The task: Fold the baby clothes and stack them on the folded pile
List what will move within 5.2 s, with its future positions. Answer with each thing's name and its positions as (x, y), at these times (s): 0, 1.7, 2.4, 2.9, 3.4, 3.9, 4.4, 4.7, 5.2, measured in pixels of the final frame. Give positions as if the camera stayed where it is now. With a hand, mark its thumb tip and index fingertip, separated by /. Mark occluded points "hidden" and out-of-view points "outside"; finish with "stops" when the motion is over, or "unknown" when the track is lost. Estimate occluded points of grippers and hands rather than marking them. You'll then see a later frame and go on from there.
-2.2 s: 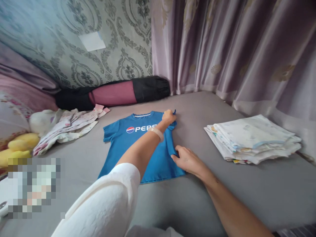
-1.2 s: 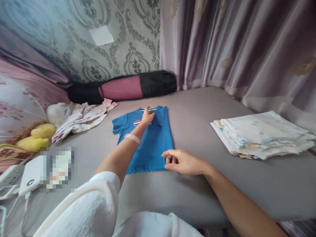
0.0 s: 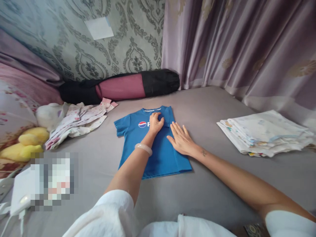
left hand: (162, 118)/(162, 114) (166, 121)/(169, 120) (155, 118)/(156, 115) (143, 150)/(142, 141) (136, 161)/(133, 151) (135, 162)/(133, 151) (135, 162)/(133, 152) (129, 160)/(127, 153) (123, 160)/(122, 164)
right hand: (168, 137)/(171, 126) (172, 106)/(170, 105) (160, 113)/(165, 109) (158, 116)/(163, 110) (162, 126)/(165, 118) (164, 141)/(167, 130) (165, 153)/(166, 141) (165, 149)/(166, 143) (128, 130)/(127, 133)

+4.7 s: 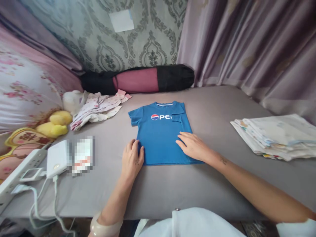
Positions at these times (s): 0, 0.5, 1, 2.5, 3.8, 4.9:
left hand: (142, 147)/(140, 141) (137, 147)/(135, 150) (137, 146)/(136, 152) (144, 143)/(147, 145) (154, 152)/(155, 141) (142, 144)/(143, 140)
right hand: (177, 141)/(177, 136) (143, 121)/(141, 123) (129, 117)/(133, 113) (163, 109)/(163, 106) (146, 116)/(150, 109) (166, 108)/(165, 107)

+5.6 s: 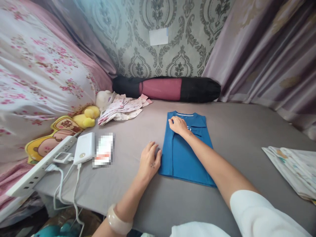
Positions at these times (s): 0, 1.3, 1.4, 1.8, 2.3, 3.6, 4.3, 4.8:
left hand: (160, 150)/(160, 145) (171, 143)/(170, 134) (171, 143)/(171, 134) (176, 147)/(175, 136) (176, 156)/(173, 143) (179, 181)/(177, 171) (166, 170)/(172, 165) (166, 160)/(167, 156)
right hand: (170, 120)/(170, 121) (169, 122)/(170, 117) (173, 120)/(173, 116) (188, 127)/(191, 121) (197, 144)/(198, 135) (196, 186)/(188, 174) (214, 181)/(201, 165) (217, 174)/(209, 164)

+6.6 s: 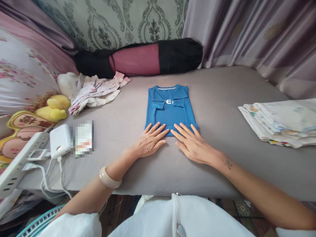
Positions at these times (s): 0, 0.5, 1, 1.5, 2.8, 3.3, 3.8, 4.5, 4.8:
blue Pepsi T-shirt: (170, 112) (170, 112) (170, 112) (170, 111) (172, 122) (172, 116) (172, 109) stops
left hand: (165, 142)/(169, 130) (161, 135)/(163, 125) (160, 137)/(159, 123) (157, 135)/(159, 133) (146, 143)/(154, 141) (152, 109)/(151, 112) (152, 99)/(152, 101) (151, 97)/(150, 99) (151, 98)/(149, 98)
right hand: (177, 144)/(171, 132) (183, 138)/(178, 125) (186, 136)/(181, 125) (186, 136)/(179, 128) (209, 146)/(194, 141) (194, 111)/(195, 116) (190, 98)/(190, 100) (190, 96)/(191, 97) (190, 96)/(191, 96)

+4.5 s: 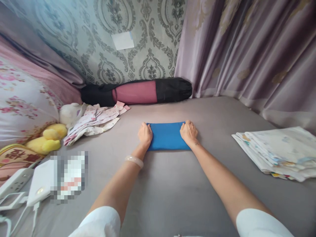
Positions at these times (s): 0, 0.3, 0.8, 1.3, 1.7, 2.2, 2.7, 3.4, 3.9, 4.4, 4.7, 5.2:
left hand: (149, 125)/(147, 126) (149, 126)/(146, 126) (165, 133)/(160, 126) (164, 132)/(160, 126) (164, 131)/(162, 125) (161, 130)/(156, 125) (159, 131)/(152, 125) (158, 132)/(151, 125) (167, 135)/(159, 128) (140, 122)/(145, 124) (133, 124)/(138, 125) (132, 126)/(137, 126)
right hand: (185, 124)/(186, 124) (185, 124)/(186, 124) (168, 133)/(168, 125) (168, 132)/(168, 125) (166, 132)/(166, 125) (173, 129)/(176, 123) (178, 129)/(182, 123) (176, 130)/(179, 123) (170, 134)/(174, 126) (158, 133)/(161, 125) (157, 134)/(161, 127) (148, 133)/(152, 125)

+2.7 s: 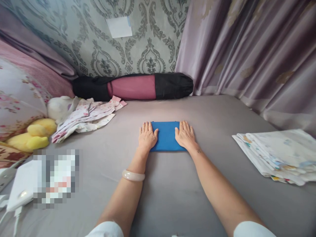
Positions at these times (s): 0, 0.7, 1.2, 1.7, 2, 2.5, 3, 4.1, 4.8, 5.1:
left hand: (157, 129)/(150, 123) (156, 130)/(149, 123) (165, 134)/(158, 126) (138, 120)/(143, 122) (129, 122)/(135, 123) (128, 123)/(134, 124) (125, 122)/(130, 123) (142, 120)/(145, 120) (158, 131)/(158, 124) (159, 132)/(158, 124)
right hand: (177, 128)/(181, 122) (175, 129)/(178, 122) (169, 133)/(173, 124) (156, 131)/(160, 123) (156, 133)/(159, 125) (145, 132)/(150, 123) (140, 129)/(145, 121) (149, 132)/(153, 123) (163, 130)/(165, 122) (164, 130)/(166, 123)

